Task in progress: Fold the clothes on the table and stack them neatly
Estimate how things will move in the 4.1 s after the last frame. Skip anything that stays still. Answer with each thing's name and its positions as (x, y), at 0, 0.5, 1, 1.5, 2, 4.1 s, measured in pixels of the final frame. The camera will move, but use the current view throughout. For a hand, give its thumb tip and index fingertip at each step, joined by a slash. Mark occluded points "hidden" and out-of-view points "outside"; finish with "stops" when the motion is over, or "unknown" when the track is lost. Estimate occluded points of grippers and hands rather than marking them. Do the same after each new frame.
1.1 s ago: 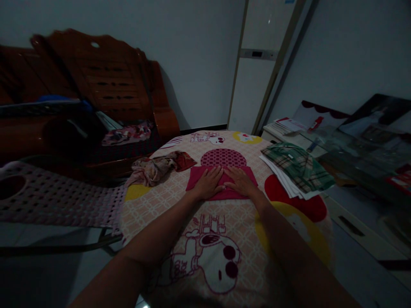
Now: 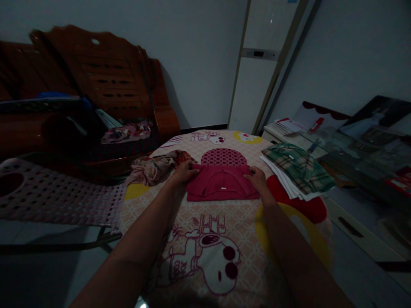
folded magenta shirt: (223, 182) (226, 177) (292, 154) (298, 161) (300, 166) (300, 166)
pink and red floral shirt: (158, 168) (158, 168) (158, 168) (158, 168) hidden (212, 172)
right hand: (244, 175)/(248, 173) (254, 168)/(259, 168) (324, 165)/(332, 168) (313, 173)/(320, 163) (238, 179)/(235, 176) (269, 176)/(269, 172)

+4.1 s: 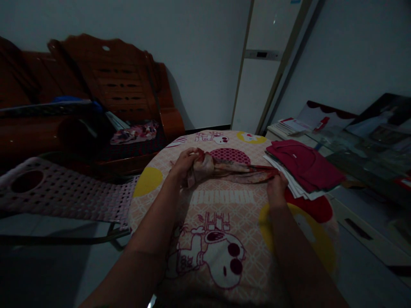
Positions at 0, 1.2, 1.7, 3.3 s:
pink and red floral shirt: (217, 169) (222, 190) (225, 185) (217, 193)
left hand: (206, 161)/(208, 162) (200, 165)/(200, 166) (205, 153)/(209, 152) (175, 142)/(175, 148)
right hand: (273, 175)/(273, 171) (260, 169)/(259, 172) (267, 167)/(265, 168) (238, 186)/(239, 186)

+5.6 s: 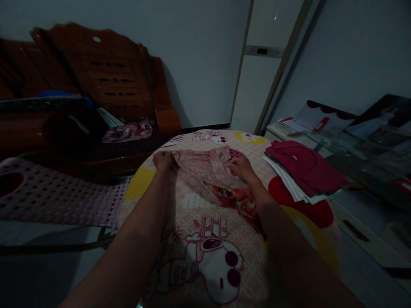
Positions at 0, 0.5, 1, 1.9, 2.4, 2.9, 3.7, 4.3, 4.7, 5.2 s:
pink and red floral shirt: (215, 175) (215, 176) (231, 166) (234, 165) (233, 166) (224, 166) (230, 181) (228, 179) (227, 178) (228, 188)
right hand: (228, 164)/(230, 170) (231, 145)/(231, 145) (257, 149)/(253, 148) (248, 196)/(249, 199) (254, 197)/(254, 198) (256, 209)/(250, 206) (288, 219)/(287, 221) (234, 206)/(232, 208) (235, 213)/(234, 211) (255, 228)/(251, 226)

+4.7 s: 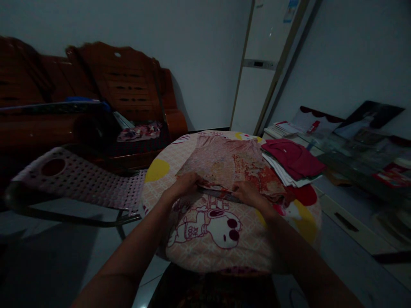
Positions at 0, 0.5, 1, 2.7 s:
pink and red floral shirt: (228, 166) (229, 170) (227, 177) (227, 183)
left hand: (194, 185)/(202, 185) (187, 183)/(186, 184) (178, 203)/(176, 202) (195, 152)/(192, 143)
right hand: (234, 194)/(233, 193) (251, 204)/(247, 203) (263, 225)/(263, 225) (234, 198)/(229, 190)

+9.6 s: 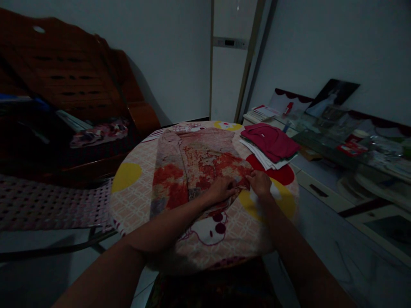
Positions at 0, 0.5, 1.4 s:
left hand: (236, 190)/(235, 190) (242, 191)/(241, 194) (242, 202)/(249, 195)
right hand: (247, 176)/(249, 179) (248, 175)/(251, 172) (260, 187)/(257, 183)

